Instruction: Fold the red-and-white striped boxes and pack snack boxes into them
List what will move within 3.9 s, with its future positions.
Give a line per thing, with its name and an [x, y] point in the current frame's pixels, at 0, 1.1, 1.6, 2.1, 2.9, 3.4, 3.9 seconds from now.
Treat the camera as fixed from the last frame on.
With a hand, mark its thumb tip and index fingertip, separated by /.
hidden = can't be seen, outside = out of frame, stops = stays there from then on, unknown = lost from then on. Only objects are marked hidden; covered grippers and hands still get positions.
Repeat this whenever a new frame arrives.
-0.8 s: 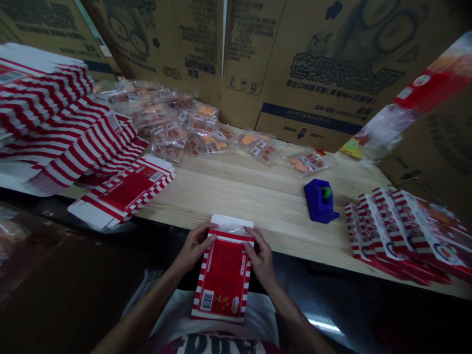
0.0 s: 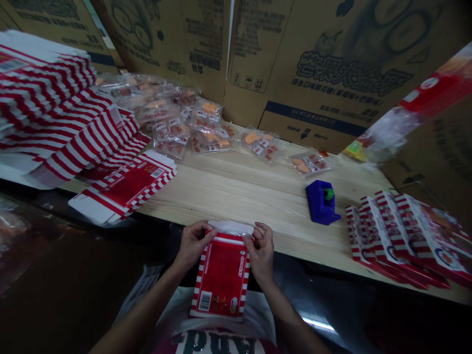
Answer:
red-and-white striped box: [222, 272] [225, 274] [227, 276] [235, 276] [243, 255] [238, 261] [219, 264]
left hand: [216, 232]/[213, 237] [220, 233]/[220, 233] [221, 240]/[223, 235] [229, 237]/[227, 237] [233, 232]/[228, 226] [231, 227]/[225, 222] [241, 222]/[237, 218]
right hand: [245, 235]/[254, 227] [244, 236]/[245, 235] [248, 245]/[245, 242] [253, 244]/[249, 247] [337, 205]/[335, 211] [336, 223]/[333, 226] [320, 222]/[316, 227]

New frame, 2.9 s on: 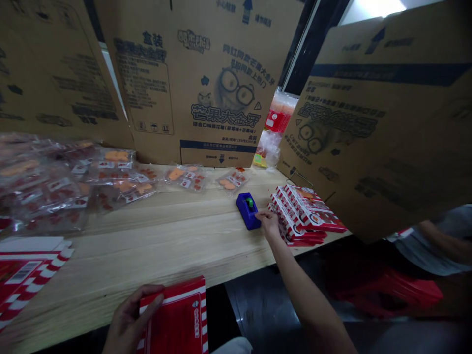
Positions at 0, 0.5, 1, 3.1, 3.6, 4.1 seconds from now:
red-and-white striped box: [174, 323] [172, 335] outside [318, 204] [317, 201] hidden
left hand: [163, 296]/[159, 290] [161, 291]/[157, 286] [167, 280]/[165, 276] unknown
right hand: [255, 211]/[257, 215] [261, 225]/[261, 228] [246, 232]/[248, 237] [333, 224]/[331, 215] [265, 224]/[262, 217] [177, 271]/[166, 275]

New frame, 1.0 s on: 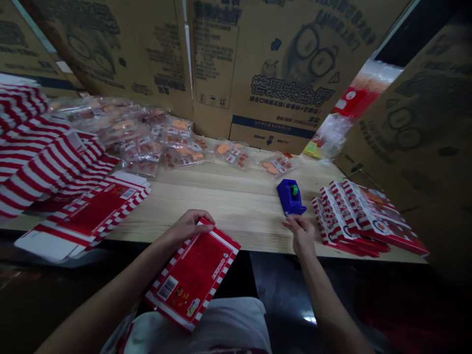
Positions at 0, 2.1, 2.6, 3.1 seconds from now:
red-and-white striped box: [194, 272] [392, 207] [399, 201] hidden
right hand: [287, 215]/[286, 220] [408, 237]/[408, 226] [313, 211]/[311, 203] [219, 227]/[210, 227]

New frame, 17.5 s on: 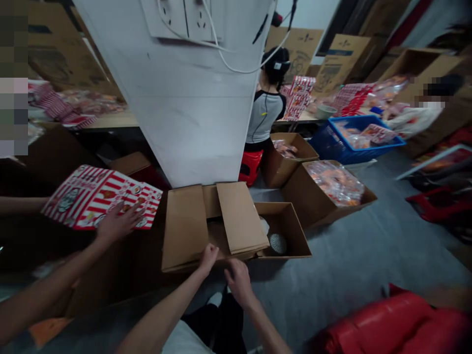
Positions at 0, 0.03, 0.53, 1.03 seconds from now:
brown cardboard carton with flaps: [214, 228] [214, 227] [215, 222] [200, 214]
left hand: [221, 245]/[220, 247] [220, 244]/[219, 247] [199, 244]/[198, 243] [163, 248]/[164, 240]
right hand: [226, 267]/[224, 264] [225, 264]/[222, 259] [224, 247]/[221, 248] unknown

